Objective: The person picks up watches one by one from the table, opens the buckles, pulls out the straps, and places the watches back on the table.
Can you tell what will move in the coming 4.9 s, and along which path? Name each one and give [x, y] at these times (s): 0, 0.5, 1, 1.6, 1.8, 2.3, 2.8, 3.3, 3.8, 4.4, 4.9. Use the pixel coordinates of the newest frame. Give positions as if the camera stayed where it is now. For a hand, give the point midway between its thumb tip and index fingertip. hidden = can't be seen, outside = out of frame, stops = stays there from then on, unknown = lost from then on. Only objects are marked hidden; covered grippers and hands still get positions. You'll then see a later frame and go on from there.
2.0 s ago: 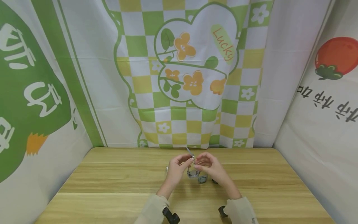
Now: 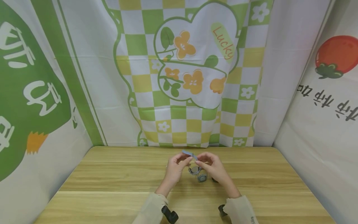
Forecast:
gray digital watch: [194, 170] [194, 170] [194, 170] [195, 172] [195, 173] [195, 172] [194, 172] [195, 173] [193, 176] [192, 180] [191, 181]
left hand: [187, 155] [186, 155] [183, 153] [185, 154] [185, 154] [184, 154] [184, 154] [184, 155] [184, 158] [184, 161] [185, 162]
right hand: [191, 159] [192, 159] [194, 158] [192, 156] [192, 156] [194, 155] [195, 154] [196, 154] [195, 155] [191, 156] [189, 157]

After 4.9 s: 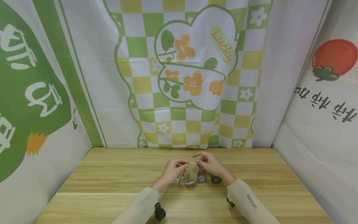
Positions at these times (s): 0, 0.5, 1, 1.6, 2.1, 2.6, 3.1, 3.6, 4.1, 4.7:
right hand: [189, 158] [188, 159] [188, 158] [187, 157] [187, 158] [187, 159] [187, 161] [188, 161] [192, 160] [197, 164]

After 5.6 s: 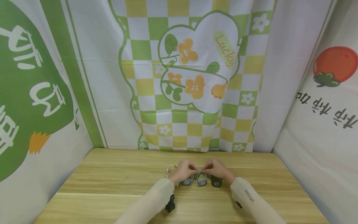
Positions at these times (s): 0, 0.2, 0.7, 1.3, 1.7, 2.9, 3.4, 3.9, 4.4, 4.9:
right hand: [197, 170] [197, 170] [198, 170] [199, 169] [199, 169] [202, 165] stops

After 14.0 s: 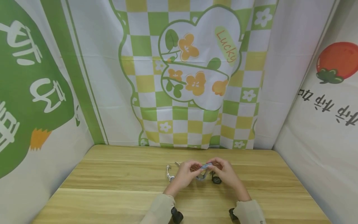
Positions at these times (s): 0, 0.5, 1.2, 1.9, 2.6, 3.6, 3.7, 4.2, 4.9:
right hand: [202, 163] [204, 162] [205, 161] [205, 157] stops

